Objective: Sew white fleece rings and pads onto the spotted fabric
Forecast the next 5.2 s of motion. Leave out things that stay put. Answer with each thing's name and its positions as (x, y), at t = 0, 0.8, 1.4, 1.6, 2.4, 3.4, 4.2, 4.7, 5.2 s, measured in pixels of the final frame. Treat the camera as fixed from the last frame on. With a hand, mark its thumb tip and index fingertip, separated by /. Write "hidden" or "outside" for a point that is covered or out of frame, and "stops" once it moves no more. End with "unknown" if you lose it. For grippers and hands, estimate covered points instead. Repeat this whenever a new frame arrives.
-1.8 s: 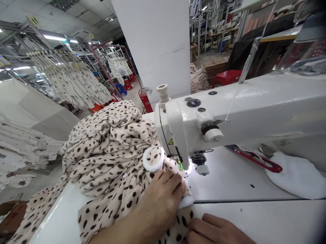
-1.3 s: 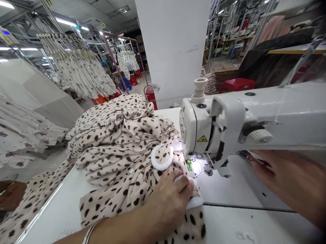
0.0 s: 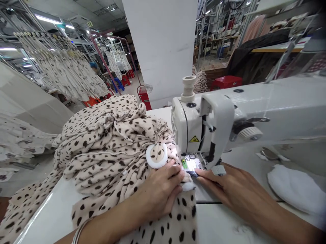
red thread snips: (198, 174) (199, 174) (198, 173) (199, 171) (199, 170) (206, 167) (230, 156) stops
spotted fabric piece: (166, 224) (162, 227) (163, 227) (165, 226) (160, 227) (160, 224) (158, 222) (157, 222) (158, 228)
white fleece ring: (185, 181) (184, 177) (185, 177) (185, 175) (184, 172) (179, 164) hidden hidden hidden
left hand: (180, 187)/(187, 179) (180, 181)/(187, 174) (181, 179)/(188, 173) (180, 181)/(191, 178) (180, 176)/(188, 175) (178, 171)/(185, 173) (174, 166)/(182, 171) (173, 165)/(183, 168) (173, 165)/(183, 168)
right hand: (204, 175)/(199, 174) (202, 172)/(197, 171) (200, 171)/(200, 172) (203, 172)/(208, 181) (200, 169)/(207, 177) (209, 163)/(214, 168) (201, 210)/(182, 205) (200, 200)/(187, 203) (199, 199)/(188, 204)

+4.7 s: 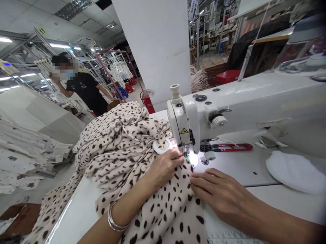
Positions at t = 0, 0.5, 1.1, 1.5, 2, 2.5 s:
spotted fabric piece: (166, 207) (167, 211) (161, 219) (147, 234) outside outside
white fleece ring: hidden hidden (177, 163) (174, 201) (167, 214) outside
white fleece ring: (162, 145) (162, 145) (160, 152) (155, 174) (144, 170) hidden
small white fleece scrap: hidden hidden hidden (218, 176) (252, 194) (252, 194)
left hand: (177, 159)/(186, 162) (176, 159)/(186, 161) (174, 176)/(186, 176) (160, 170)/(158, 159) (140, 179)/(141, 170) unknown
right hand: (202, 187)/(191, 191) (201, 185)/(192, 191) (213, 171)/(203, 176) (205, 171)/(205, 170) (177, 195)/(182, 202) (169, 226)/(162, 201)

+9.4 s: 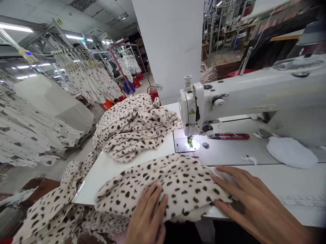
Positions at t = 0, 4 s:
spotted fabric piece: (166, 184) (159, 170)
left hand: (157, 216)/(168, 195) (167, 145)/(175, 153)

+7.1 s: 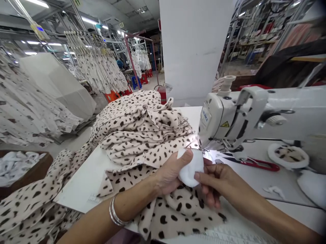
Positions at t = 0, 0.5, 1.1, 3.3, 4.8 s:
spotted fabric piece: (166, 202) (166, 202) (166, 202) (166, 202) (167, 171)
white fleece ring: hidden hidden hidden (184, 167) (205, 172)
white fleece pad: (191, 167) (188, 162) (189, 166) hidden (262, 162)
left hand: (190, 148)/(207, 157) (191, 148)/(200, 153) (199, 155)/(201, 157) (183, 160)/(188, 166) (201, 172)/(203, 170)
right hand: (190, 179)/(205, 191) (188, 172)/(196, 180) (186, 177)/(191, 184) unknown

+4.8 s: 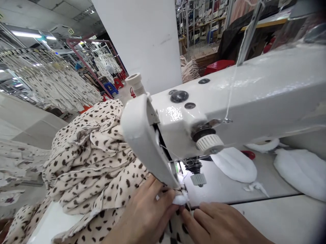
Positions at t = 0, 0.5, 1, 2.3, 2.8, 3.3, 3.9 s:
red thread snips: (249, 155) (249, 155) (249, 155) hidden (202, 173) (191, 177) (189, 174)
spotted fabric piece: (132, 213) (128, 216) (129, 211) (139, 243) (133, 228) (135, 222) (132, 219)
white fleece ring: (177, 198) (178, 196) (175, 188) (172, 192) (172, 190) (170, 184) (169, 182)
white fleece pad: (234, 165) (234, 165) (234, 165) (251, 169) (260, 175) stops
left hand: (172, 200)/(175, 196) (175, 198)/(178, 196) (173, 197)/(183, 191) (174, 201)/(177, 196) (172, 197)/(176, 193) (171, 192)/(176, 189) (170, 190)/(176, 186)

